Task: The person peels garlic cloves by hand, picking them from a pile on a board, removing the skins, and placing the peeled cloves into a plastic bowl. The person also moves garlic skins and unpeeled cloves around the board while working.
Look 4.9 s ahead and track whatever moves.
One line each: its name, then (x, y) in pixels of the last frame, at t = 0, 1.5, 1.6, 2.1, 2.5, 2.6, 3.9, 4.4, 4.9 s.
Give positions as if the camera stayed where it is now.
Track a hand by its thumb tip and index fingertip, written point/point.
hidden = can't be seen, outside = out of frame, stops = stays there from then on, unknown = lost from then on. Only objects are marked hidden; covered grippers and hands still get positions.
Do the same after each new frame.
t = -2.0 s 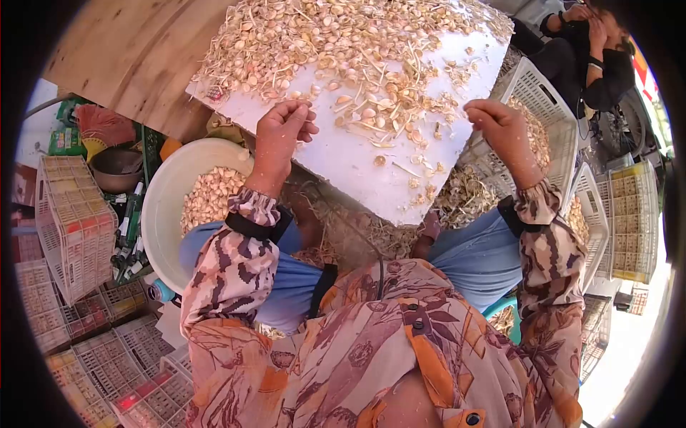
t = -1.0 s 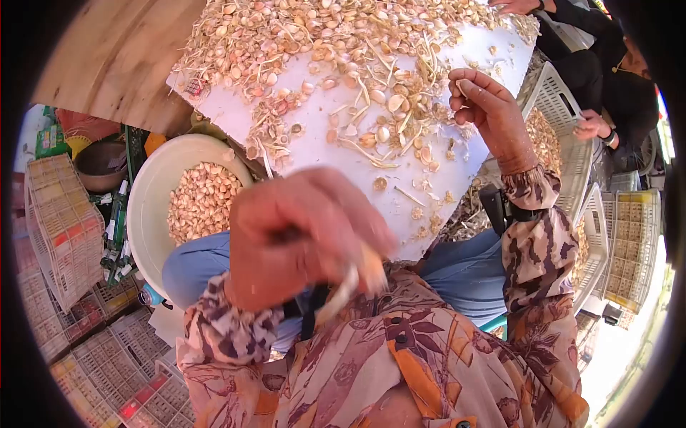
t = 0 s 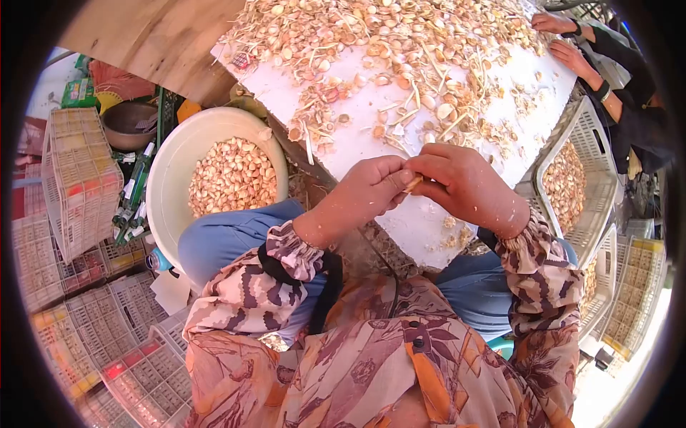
tan garlic clove: (413, 184) hidden hidden (516, 122) (465, 143) (465, 150) hidden hidden hidden
pale garlic clove: hidden (434, 139) (436, 139) (416, 123) hidden hidden hidden hidden hidden
left hand: (414, 178)/(420, 180) (417, 134)/(414, 130) (431, 141)/(429, 132) (410, 112)/(418, 112) (439, 138)/(438, 147) (436, 145)/(435, 157) (339, 96)/(338, 90) (352, 75)/(363, 72) (279, 406)/(289, 402)
right hand: (420, 189)/(412, 168) (532, 383)/(509, 400) (574, 380)/(554, 395) (500, 117)/(490, 111) (448, 145)/(447, 138) (444, 154)/(443, 148) (568, 299)/(531, 310) (598, 371)/(583, 381) (367, 89)/(370, 89)

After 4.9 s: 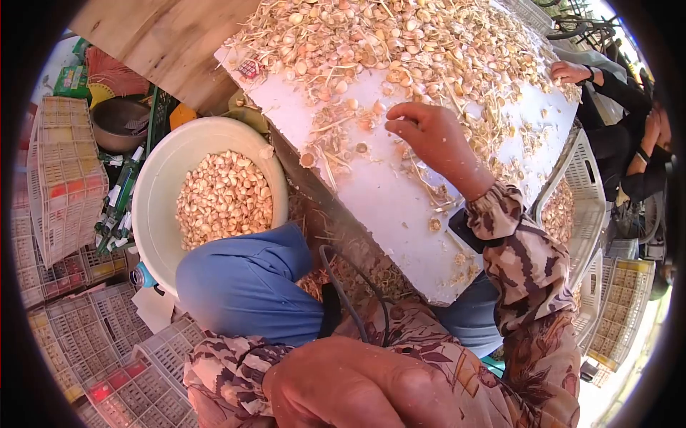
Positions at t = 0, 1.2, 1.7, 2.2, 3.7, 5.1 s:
pinkish garlic clove: hidden (389, 266) (348, 277) (284, 290) (399, 173) hidden
left hand: outside (379, 262)/(387, 258) outside (271, 303)/(296, 288) (398, 181)/(396, 154) (341, 105)/(340, 102)
right hand: (396, 123)/(397, 121) (400, 265)/(386, 243) (333, 149)/(337, 140) (348, 97)/(356, 94) (506, 139)/(483, 124) (593, 372)/(559, 398)

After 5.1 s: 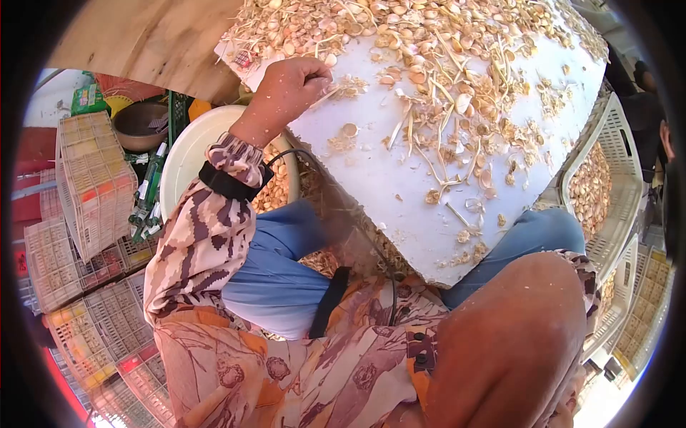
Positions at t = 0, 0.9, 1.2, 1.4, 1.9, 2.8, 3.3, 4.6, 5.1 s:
cream garlic clove: hidden (288, 115) (157, 236) (120, 262) (136, 326) hidden hidden hidden hidden
papery garlic clove: hidden hidden hidden hidden hidden hidden hidden (508, 240) (480, 145)
white garlic clove: hidden hidden hidden hidden hidden hidden (479, 79) (600, 153) (566, 156)
left hand: (318, 80)/(319, 77) (269, 122)/(280, 105) (154, 248)/(151, 226) (122, 274)/(114, 261) (146, 341)/(135, 330) (182, 172)/(180, 155) (420, 80)/(422, 67) (509, 264)/(545, 238) (485, 169)/(485, 126)
right hand: outside outside outside outside (175, 203)/(181, 175) (489, 122)/(485, 112) (491, 93)/(486, 90) (608, 164)/(595, 141) unknown

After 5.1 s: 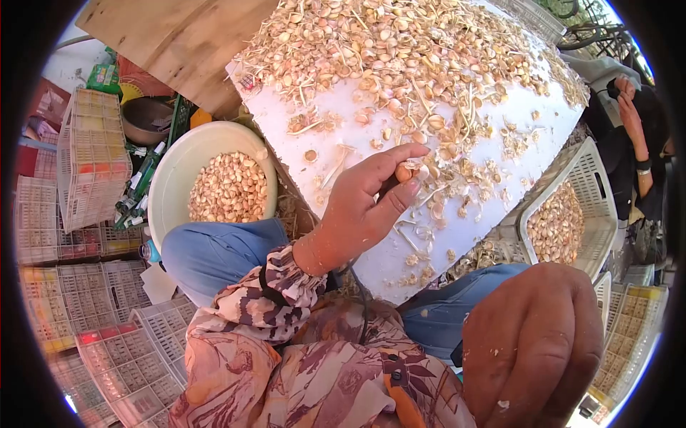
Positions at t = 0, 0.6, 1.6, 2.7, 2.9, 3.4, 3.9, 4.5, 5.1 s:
papery garlic clove: (413, 168) (392, 185) hidden hidden hidden hidden hidden hidden hidden
white garlic clove: (490, 176) (461, 183) (460, 171) (501, 171) hidden hidden hidden (482, 168) hidden
cream garlic clove: hidden hidden hidden (423, 124) (406, 126) (366, 150) (234, 238) hidden hidden
left hand: (415, 187)/(420, 154) (395, 197)/(399, 164) (364, 120)/(365, 115) (418, 128)/(427, 117) (403, 125)/(413, 119) outside (218, 246)/(242, 229) (389, 121)/(386, 117) (402, 125)/(408, 118)
right hand: outside (465, 161)/(449, 153) (461, 137)/(445, 143) (508, 139)/(500, 143) (483, 145)/(478, 149) (442, 167)/(449, 166) (402, 180)/(401, 175) (475, 136)/(463, 134) (464, 150)/(461, 150)

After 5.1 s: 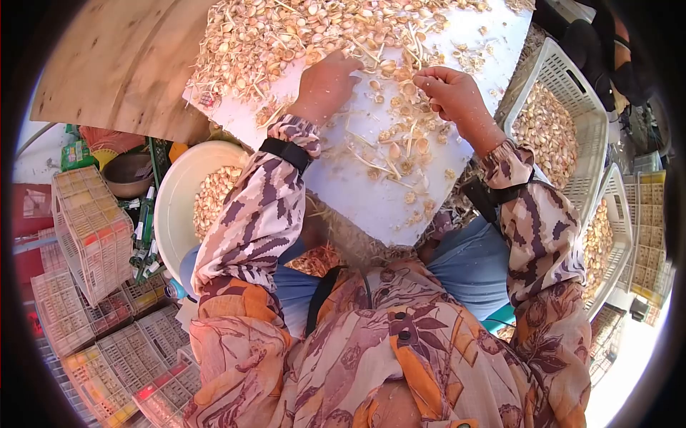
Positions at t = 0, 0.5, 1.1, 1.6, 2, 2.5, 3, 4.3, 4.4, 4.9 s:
garlic clove with thin stem: hidden hidden (333, 174) (194, 280) (176, 320) (150, 406) hidden hidden hidden hidden
left hand: (355, 80)/(358, 72) (349, 82)/(350, 75) (328, 188)/(321, 172) (184, 283)/(190, 267) outside (149, 409)/(138, 393) (159, 216)/(159, 203) (419, 73)/(421, 70) (420, 73)/(422, 68) (461, 314)/(485, 302)
right hand: (418, 80)/(416, 82) (396, 150)/(395, 142) (343, 172)/(340, 182) (163, 190)/(171, 169) (396, 68)/(396, 66) (391, 65)/(387, 59) (440, 63)/(419, 56) (630, 287)/(642, 305) (631, 245)/(640, 238) (484, 54)/(476, 58)

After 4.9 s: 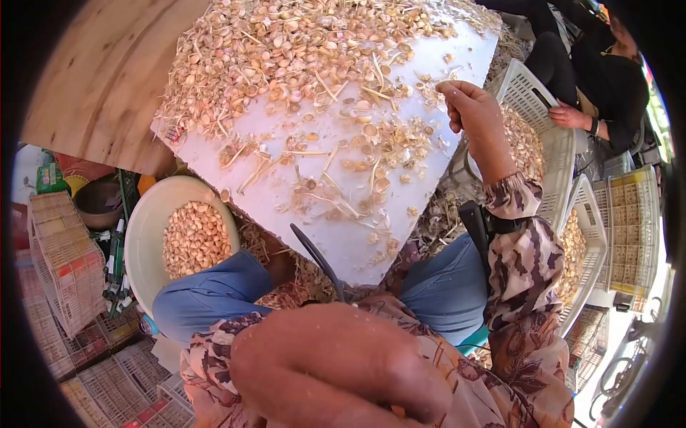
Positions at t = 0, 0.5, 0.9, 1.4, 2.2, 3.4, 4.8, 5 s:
cream garlic clove: hidden (394, 131) (433, 117) (417, 114) (420, 109) (419, 107) hidden (378, 139)
small garlic clove: hidden hidden hidden hidden hidden hidden (310, 129) (341, 125)
left hand: (413, 377)/(435, 368) (389, 268)/(401, 233) (363, 106)/(364, 101) (355, 100)/(353, 98) (356, 75)/(352, 70) (351, 73)/(344, 62) (313, 137)/(317, 117) (347, 132)/(345, 109)
right hand: (448, 87)/(439, 92) (415, 93)/(378, 108) (429, 94)/(420, 98) (420, 84)/(398, 91) (420, 83)/(414, 93) (420, 77)/(413, 90) (406, 94)/(397, 102) (376, 102)/(354, 118)

